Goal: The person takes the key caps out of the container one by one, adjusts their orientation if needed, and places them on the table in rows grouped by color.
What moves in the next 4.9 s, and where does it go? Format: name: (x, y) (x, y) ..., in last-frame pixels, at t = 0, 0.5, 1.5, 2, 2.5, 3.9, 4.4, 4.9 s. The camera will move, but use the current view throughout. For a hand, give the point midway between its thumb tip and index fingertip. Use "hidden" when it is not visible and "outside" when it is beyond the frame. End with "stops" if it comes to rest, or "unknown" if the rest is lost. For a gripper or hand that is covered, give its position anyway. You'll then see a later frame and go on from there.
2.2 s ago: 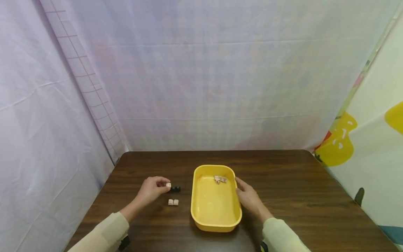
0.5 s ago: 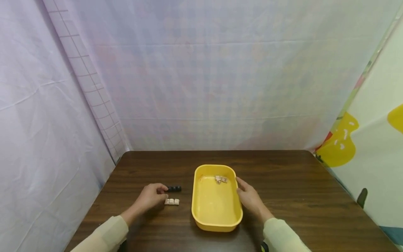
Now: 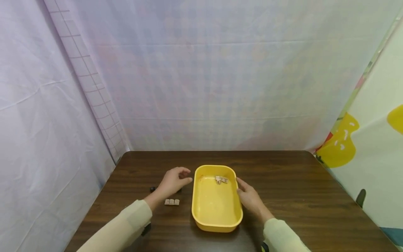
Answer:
pale pink key cap: (219, 182) (219, 182) (220, 183) (219, 183) (216, 176) (161, 196) (161, 202) (162, 201)
left hand: (197, 174) (222, 170) (225, 185) (226, 182) (224, 175) (169, 196) (169, 201) (171, 194)

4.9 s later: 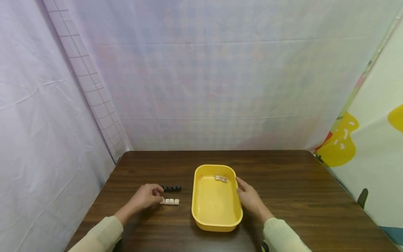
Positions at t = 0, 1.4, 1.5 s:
left hand: (171, 194) (225, 177) (223, 178)

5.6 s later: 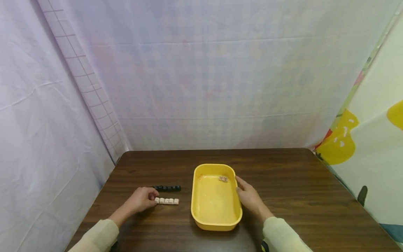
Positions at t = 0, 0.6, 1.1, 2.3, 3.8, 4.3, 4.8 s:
pale pink key cap: (221, 178) (221, 178) (221, 178) (220, 178) (194, 172) (158, 186) (152, 200)
left hand: (164, 198) (164, 193) (188, 178) (225, 181) (203, 172) (167, 183) (160, 199)

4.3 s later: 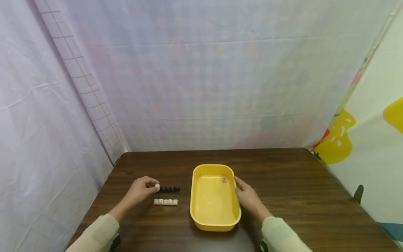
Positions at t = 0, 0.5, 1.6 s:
pale pink key cap: (157, 186) (151, 201) (151, 202)
left hand: (166, 184) (159, 200) (179, 180)

